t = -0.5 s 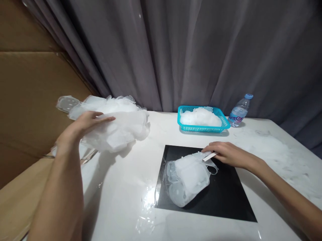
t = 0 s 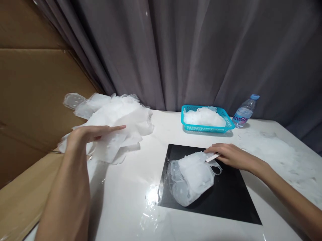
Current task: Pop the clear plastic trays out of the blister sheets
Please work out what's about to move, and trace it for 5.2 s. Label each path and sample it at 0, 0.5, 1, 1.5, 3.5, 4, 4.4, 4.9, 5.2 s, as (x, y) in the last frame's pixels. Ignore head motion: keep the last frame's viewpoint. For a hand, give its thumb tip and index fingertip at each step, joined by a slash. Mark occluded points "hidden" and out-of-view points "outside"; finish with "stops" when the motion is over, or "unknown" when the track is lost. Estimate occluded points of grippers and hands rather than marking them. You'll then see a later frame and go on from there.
white-handled craft knife: (213, 157) (213, 158) (182, 150) (171, 154) (126, 111) (150, 114) (187, 143) (200, 153) (209, 159)
translucent blister sheet: (117, 139) (138, 137) (155, 155) (147, 159) (109, 135) (114, 132) (110, 132) stops
small clear plastic tray: hidden hidden hidden hidden hidden hidden (175, 142) (181, 156) (182, 162)
left hand: (125, 126)/(113, 131) (146, 120)/(144, 127) (161, 142)/(166, 135) (112, 161)/(114, 153) unknown
right hand: (215, 154)/(205, 154) (216, 154)/(205, 154) (178, 150)/(172, 127) (172, 150)/(163, 149) (126, 111)/(129, 111) (145, 113)/(146, 111) (175, 143)/(175, 140) (182, 154)/(182, 151) (188, 159)/(190, 160)

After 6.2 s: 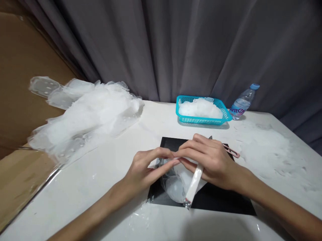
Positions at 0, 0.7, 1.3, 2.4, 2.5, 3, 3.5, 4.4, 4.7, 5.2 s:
white-handled craft knife: (196, 179) (203, 175) (199, 167) (193, 162) (193, 161) (194, 166) (195, 165) (199, 170) (202, 173) (206, 170)
small clear plastic tray: (175, 159) (177, 158) (176, 158) (178, 154) (178, 153) (177, 155) (175, 153) (179, 156) (180, 156) (178, 150)
left hand: (175, 162)/(175, 157) (171, 162)/(177, 159) (174, 163)/(173, 153) (167, 157)/(175, 158) (168, 158)/(175, 156) (169, 160)/(175, 158) (170, 158)/(174, 154) (169, 159)/(179, 156) (173, 162)/(180, 158) (177, 154)/(177, 144)
right hand: (183, 157)/(177, 156) (186, 155)/(184, 158) (185, 154)/(185, 154) (184, 153)/(186, 151) (185, 152)/(187, 151) (185, 153)/(186, 154) (184, 153)/(184, 153) (187, 154)/(183, 153) (190, 153)/(184, 152) (193, 149)/(189, 152)

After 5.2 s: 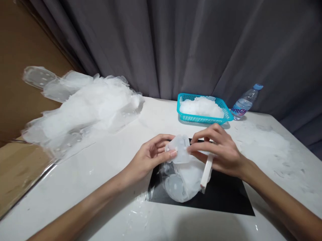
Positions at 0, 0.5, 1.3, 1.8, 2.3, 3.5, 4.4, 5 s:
white-handled craft knife: (207, 170) (212, 154) (212, 146) (208, 144) (226, 110) (200, 172) (202, 164) (197, 170)
small clear plastic tray: (179, 149) (179, 149) (181, 149) (184, 148) (147, 151) (174, 157) (174, 158) (176, 154)
left hand: (178, 153)/(178, 142) (177, 155)/(172, 144) (171, 143)/(172, 147) (171, 142)/(174, 148) (153, 153)/(145, 150) (174, 158)/(179, 157) (171, 161)/(175, 160) (172, 159)/(177, 156)
right hand: (194, 149)/(190, 151) (189, 145)/(185, 136) (191, 138)/(187, 140) (190, 137)/(190, 141) (224, 109)/(223, 108) (181, 164)/(176, 154) (182, 160)/(179, 154) (185, 155)/(181, 154)

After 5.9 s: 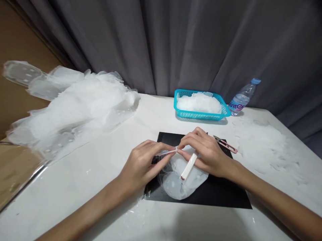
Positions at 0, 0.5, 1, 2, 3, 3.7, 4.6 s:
white-handled craft knife: (191, 164) (193, 164) (190, 163) (189, 163) (194, 158) (191, 161) (199, 152)
left hand: (171, 154)/(175, 151) (172, 152)/(172, 156) (170, 153)/(172, 149) (171, 158)/(173, 155) (167, 154)/(172, 157) (169, 153)/(172, 150) (165, 147)/(167, 146)
right hand: (181, 151)/(181, 151) (182, 151)/(182, 149) (181, 149)/(181, 149) (182, 153)/(181, 152) (185, 149)/(183, 148) (182, 154)/(182, 151) (193, 144)/(195, 143)

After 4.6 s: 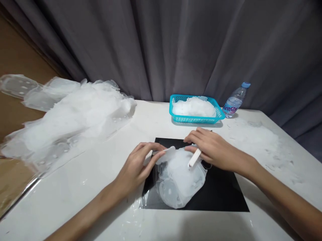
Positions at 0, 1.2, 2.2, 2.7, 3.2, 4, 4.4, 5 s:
white-handled craft knife: (195, 157) (198, 142) (205, 121) (215, 110) (243, 120) (247, 112) (245, 108) (214, 99)
translucent blister sheet: (180, 178) (188, 169) (192, 150) (189, 146) (199, 147) (201, 145) (200, 146) (199, 153)
left hand: (161, 153)/(164, 152) (196, 164)/(185, 149) (187, 129)/(183, 121) (175, 130)/(166, 133) unknown
right hand: (188, 150)/(191, 148) (208, 162)/(198, 143) (207, 125)/(201, 113) (210, 119)/(204, 119) (226, 111)/(222, 117) (233, 101)/(227, 112) (225, 100)/(226, 115) (200, 95)/(214, 110)

